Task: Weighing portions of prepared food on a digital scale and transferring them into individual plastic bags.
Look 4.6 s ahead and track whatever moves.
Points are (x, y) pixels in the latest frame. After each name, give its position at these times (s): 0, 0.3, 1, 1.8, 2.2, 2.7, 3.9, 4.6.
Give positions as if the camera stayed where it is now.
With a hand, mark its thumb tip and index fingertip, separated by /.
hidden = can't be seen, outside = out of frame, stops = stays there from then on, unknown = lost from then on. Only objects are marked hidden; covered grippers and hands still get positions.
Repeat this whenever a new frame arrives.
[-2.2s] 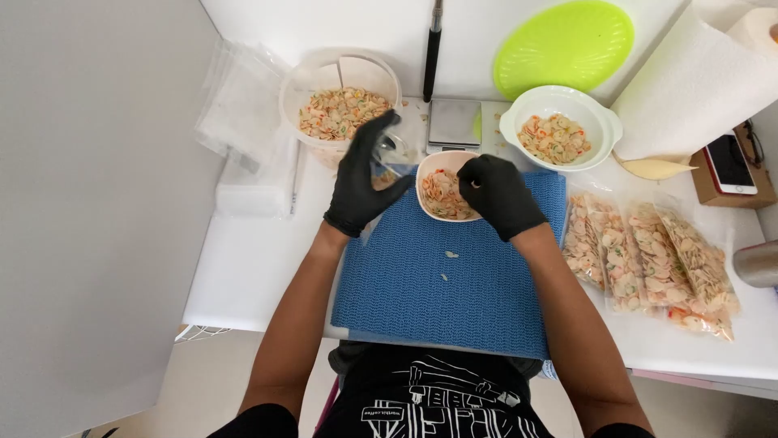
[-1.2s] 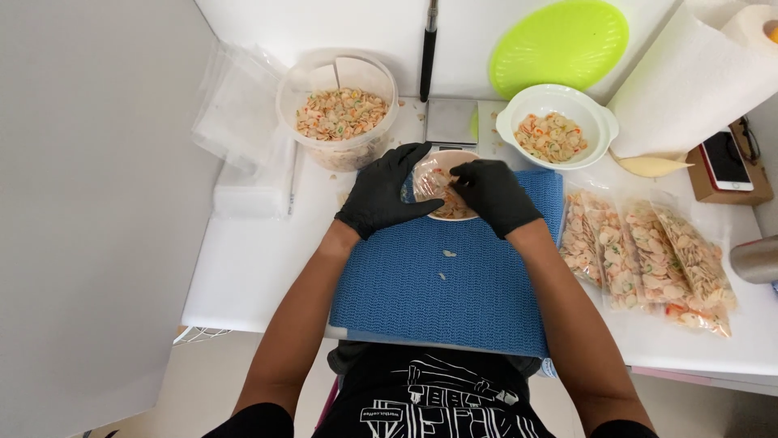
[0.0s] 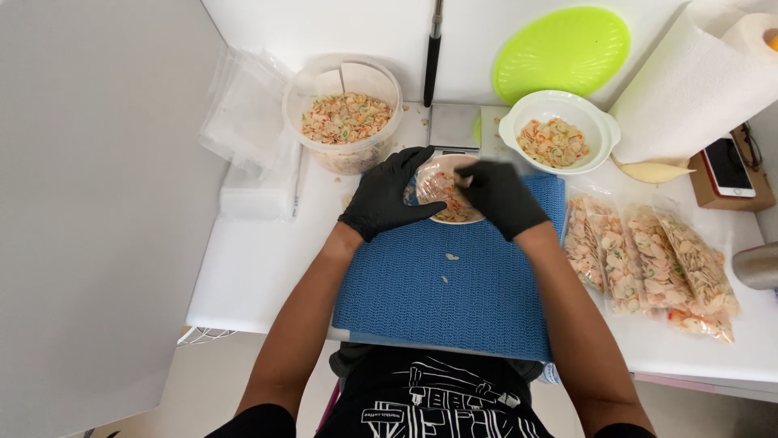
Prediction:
right hand: (459, 186)/(456, 173) (449, 199)/(446, 194) (458, 171)/(460, 161) (450, 198)/(447, 191) (459, 185)/(457, 181) (451, 178)/(447, 165) (447, 201)/(445, 194) (457, 196)/(453, 179)

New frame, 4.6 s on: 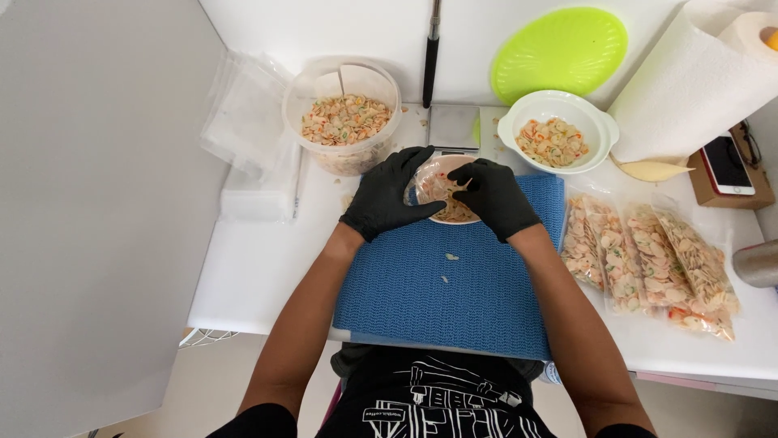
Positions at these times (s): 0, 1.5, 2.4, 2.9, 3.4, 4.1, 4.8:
right hand: (456, 196)/(452, 179) (453, 169)/(459, 160) (448, 199)/(447, 194) (452, 189)/(459, 188) (446, 179)/(448, 173) (453, 194)/(450, 190) (454, 200)/(453, 186)

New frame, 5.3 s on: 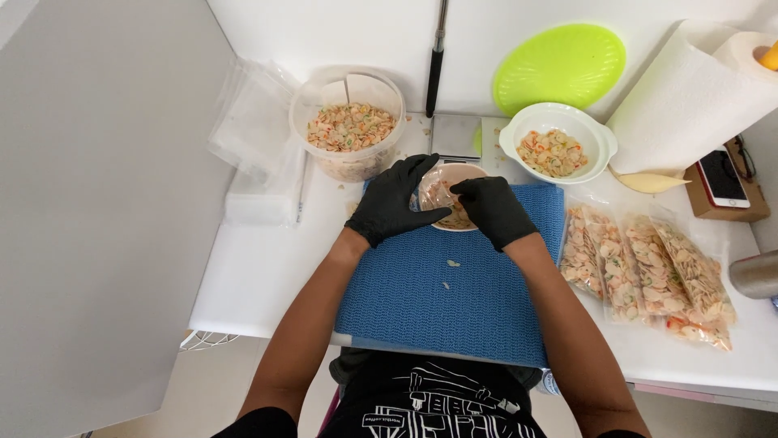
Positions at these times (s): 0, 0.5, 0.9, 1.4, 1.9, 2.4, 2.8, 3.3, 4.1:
right hand: (459, 196)/(455, 188) (447, 181)/(445, 172) (448, 209)/(450, 203) (455, 171)/(456, 161) (457, 199)/(454, 196) (457, 204)/(454, 191) (453, 203)/(451, 196) (447, 212)/(450, 206) (457, 178)/(464, 174)

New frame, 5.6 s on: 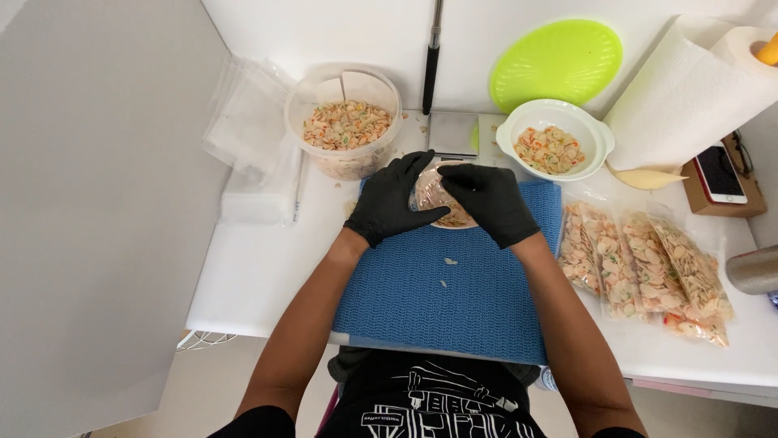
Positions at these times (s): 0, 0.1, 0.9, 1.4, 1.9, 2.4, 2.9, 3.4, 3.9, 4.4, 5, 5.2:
right hand: (443, 179)/(442, 170) (450, 175)/(450, 166) (447, 204)/(445, 190) (430, 215)/(441, 188) (447, 204)/(449, 192) (454, 192)/(456, 190) (442, 175)/(444, 172) (444, 205)/(446, 193) (455, 191)/(454, 188) (439, 208)/(442, 202) (456, 186)/(455, 180) (447, 206)/(447, 197)

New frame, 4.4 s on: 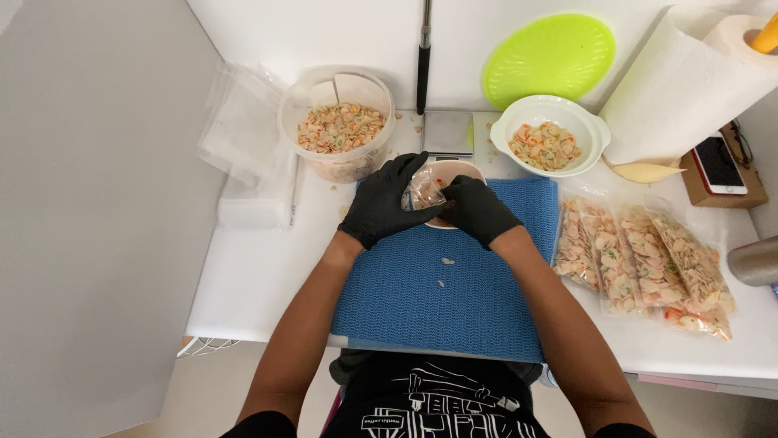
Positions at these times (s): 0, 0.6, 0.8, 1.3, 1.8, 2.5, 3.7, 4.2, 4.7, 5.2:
right hand: (435, 206)/(438, 200) (451, 183)/(450, 177) (443, 204)/(443, 195) (433, 181)/(429, 168) (441, 205)/(441, 197) (450, 189)/(447, 175) (430, 211)/(432, 204) (452, 188)/(453, 183) stops

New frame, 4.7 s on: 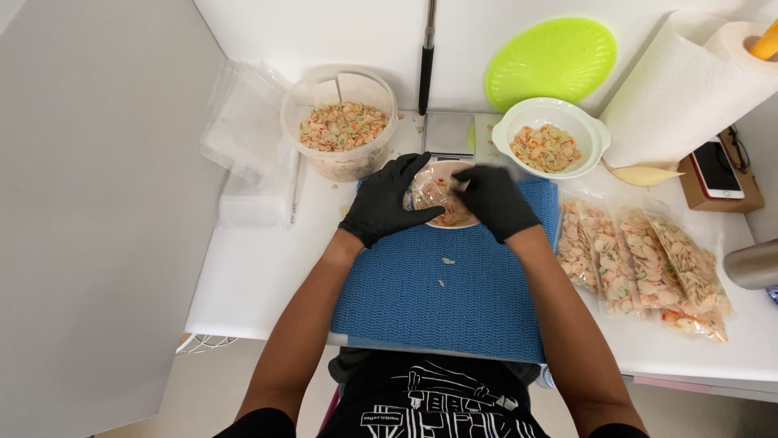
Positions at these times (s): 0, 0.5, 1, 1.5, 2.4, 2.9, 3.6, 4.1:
clear plastic bag: (423, 191) (423, 191) (423, 191) (423, 190) (390, 177) (423, 192) stops
left hand: (441, 211)/(428, 151) (441, 210)/(429, 150) (441, 212)/(430, 151) (442, 209)/(429, 150) (415, 182)/(397, 128) (444, 215)/(431, 147) (445, 208)/(425, 144) (444, 209)/(424, 146)
right hand: (453, 189)/(456, 179) (453, 187)/(454, 182) (442, 205)/(444, 198) (463, 183)/(460, 179) (442, 204)/(440, 195) (432, 202)/(435, 184) (429, 212)/(437, 202) (459, 179)/(457, 173)

